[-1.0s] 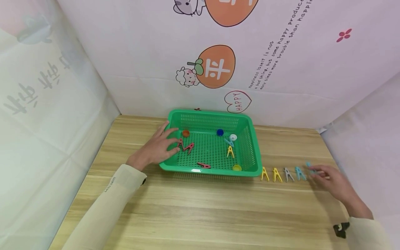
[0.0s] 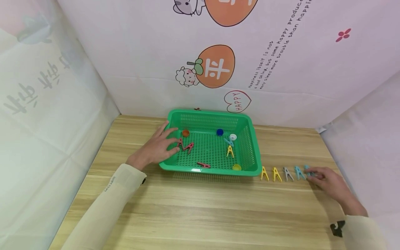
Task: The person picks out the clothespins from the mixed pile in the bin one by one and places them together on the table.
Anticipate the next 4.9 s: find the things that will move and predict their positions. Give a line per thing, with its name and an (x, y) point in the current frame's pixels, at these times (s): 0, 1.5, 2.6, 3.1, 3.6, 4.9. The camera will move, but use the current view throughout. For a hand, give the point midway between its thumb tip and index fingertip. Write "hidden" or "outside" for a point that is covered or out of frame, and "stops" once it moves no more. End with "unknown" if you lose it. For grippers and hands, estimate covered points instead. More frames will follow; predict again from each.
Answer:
right hand: (310, 175) (311, 156) (272, 128) (250, 124) (231, 125) (194, 147)

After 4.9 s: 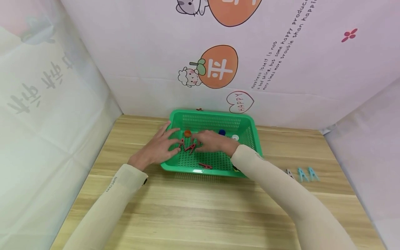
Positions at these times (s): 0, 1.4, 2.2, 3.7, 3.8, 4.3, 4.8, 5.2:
red clothespin: (191, 148) (193, 149) (207, 145) (226, 134) (229, 134) (241, 134) (252, 135) (259, 137)
right hand: (196, 148) (194, 154) (209, 150) (228, 139) (230, 139) (242, 140) (254, 141) (261, 143)

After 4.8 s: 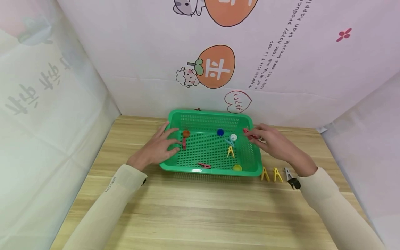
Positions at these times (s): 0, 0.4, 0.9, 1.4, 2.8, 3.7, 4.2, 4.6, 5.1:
red clothespin: (249, 134) (257, 136) (266, 140) (272, 147) (269, 175) (268, 189) (269, 192) stops
right hand: (252, 140) (258, 142) (268, 145) (273, 152) (271, 179) (267, 191) (268, 195) stops

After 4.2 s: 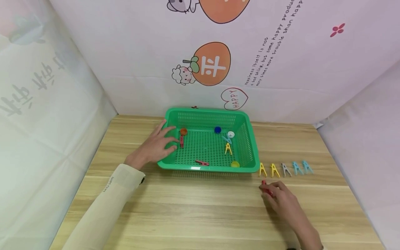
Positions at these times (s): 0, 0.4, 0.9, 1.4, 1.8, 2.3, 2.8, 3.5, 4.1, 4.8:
right hand: (265, 191) (265, 192) (267, 192) (266, 193) (278, 190) (290, 175) (280, 154) (249, 133) (222, 127) (209, 127)

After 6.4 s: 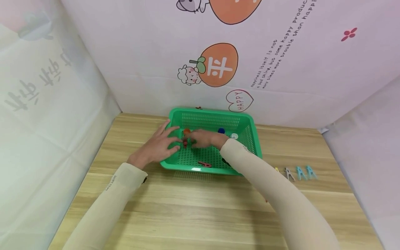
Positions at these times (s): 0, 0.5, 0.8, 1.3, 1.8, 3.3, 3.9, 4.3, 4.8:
red clothespin: (186, 142) (189, 141) (191, 142) (197, 139) (203, 135) (227, 134) (238, 138) (246, 142) (260, 151)
right hand: (190, 144) (192, 144) (192, 148) (198, 144) (205, 140) (228, 141) (241, 145) (250, 151) (264, 159)

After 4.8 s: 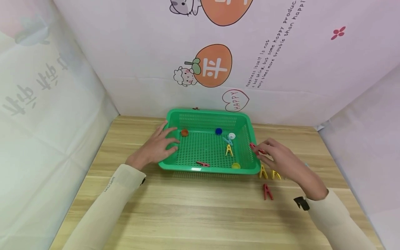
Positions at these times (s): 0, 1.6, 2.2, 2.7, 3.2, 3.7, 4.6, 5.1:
red clothespin: (256, 149) (278, 179) (280, 186) (280, 190) stops
right hand: (260, 157) (279, 184) (283, 192) (282, 196) (280, 195) (280, 194) (288, 177) (278, 162)

